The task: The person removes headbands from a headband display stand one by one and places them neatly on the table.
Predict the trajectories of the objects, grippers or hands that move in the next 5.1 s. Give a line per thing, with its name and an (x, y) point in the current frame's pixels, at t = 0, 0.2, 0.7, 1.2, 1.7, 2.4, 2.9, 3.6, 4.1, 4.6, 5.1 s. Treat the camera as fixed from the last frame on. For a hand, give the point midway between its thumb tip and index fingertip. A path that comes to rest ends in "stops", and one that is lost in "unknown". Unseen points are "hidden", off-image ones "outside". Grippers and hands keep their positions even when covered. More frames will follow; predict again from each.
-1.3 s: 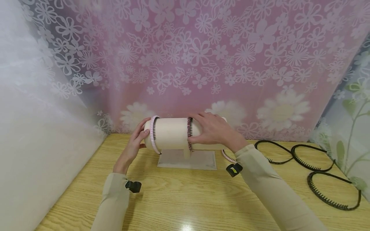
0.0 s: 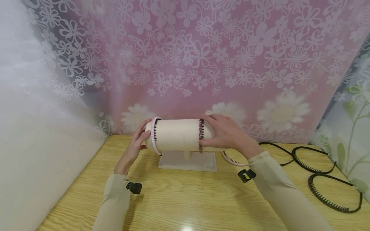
black toothed headband with purple beads: (201, 135) (203, 135) (206, 136) (210, 136) (213, 136) (219, 135) (221, 135) (224, 135) (225, 135) stops
right hand: (202, 128) (204, 129) (207, 129) (212, 130) (215, 131) (220, 131) (222, 131) (225, 130) (225, 131) (229, 134) (230, 135)

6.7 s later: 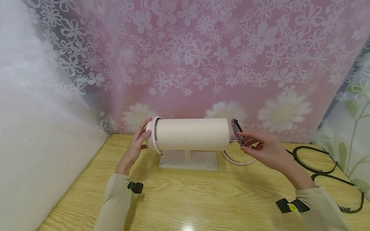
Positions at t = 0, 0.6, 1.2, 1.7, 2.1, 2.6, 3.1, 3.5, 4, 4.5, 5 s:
black toothed headband with purple beads: (238, 132) (243, 145) (254, 158) (260, 166) (262, 171) (267, 174) (271, 180) (275, 182) (279, 185) (280, 185) (276, 186)
right hand: (242, 142) (252, 155) (262, 168) (266, 175) (269, 179) (275, 185) (280, 192) (285, 196) (286, 200) (284, 198) (286, 187)

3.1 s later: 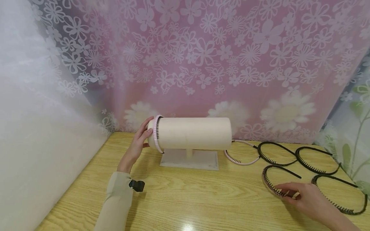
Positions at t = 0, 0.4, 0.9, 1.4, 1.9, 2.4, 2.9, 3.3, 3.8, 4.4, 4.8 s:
black toothed headband with purple beads: (276, 182) (280, 185) (284, 188) (284, 187) (281, 189) stops
right hand: (282, 193) (286, 197) (288, 200) (286, 198) (288, 188) (283, 170) (275, 154) (267, 145) (252, 135) (233, 128) (218, 126)

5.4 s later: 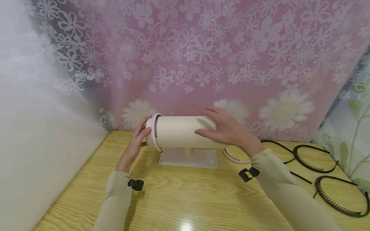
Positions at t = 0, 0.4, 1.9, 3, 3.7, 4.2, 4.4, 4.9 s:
pink headband with black teeth: (154, 132) (154, 132) (154, 132) (157, 132) (166, 133) (174, 133) (176, 133) (184, 132)
right hand: (201, 121) (193, 120) (162, 123) (161, 126) (168, 127) (177, 127) (179, 127) (187, 127)

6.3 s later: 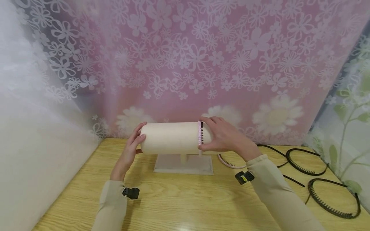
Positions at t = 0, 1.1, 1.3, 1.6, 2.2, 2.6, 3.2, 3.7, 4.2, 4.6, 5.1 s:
pink headband with black teeth: (201, 137) (209, 136) (209, 136) (209, 137) (214, 137) (216, 137) (219, 135) (220, 134) (222, 134) (226, 133) (230, 134)
right hand: (203, 132) (211, 133) (211, 133) (211, 133) (215, 133) (217, 133) (220, 133) (224, 137) (227, 138) (231, 138) (236, 141)

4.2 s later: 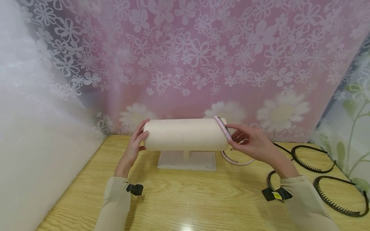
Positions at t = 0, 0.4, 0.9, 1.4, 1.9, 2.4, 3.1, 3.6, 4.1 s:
pink headband with black teeth: (225, 131) (229, 130) (233, 131) (239, 139) (242, 149) (241, 160) (237, 174) (234, 181) (234, 183)
right hand: (231, 135) (235, 135) (240, 138) (246, 147) (248, 157) (247, 169) (245, 183) (241, 191) (239, 195)

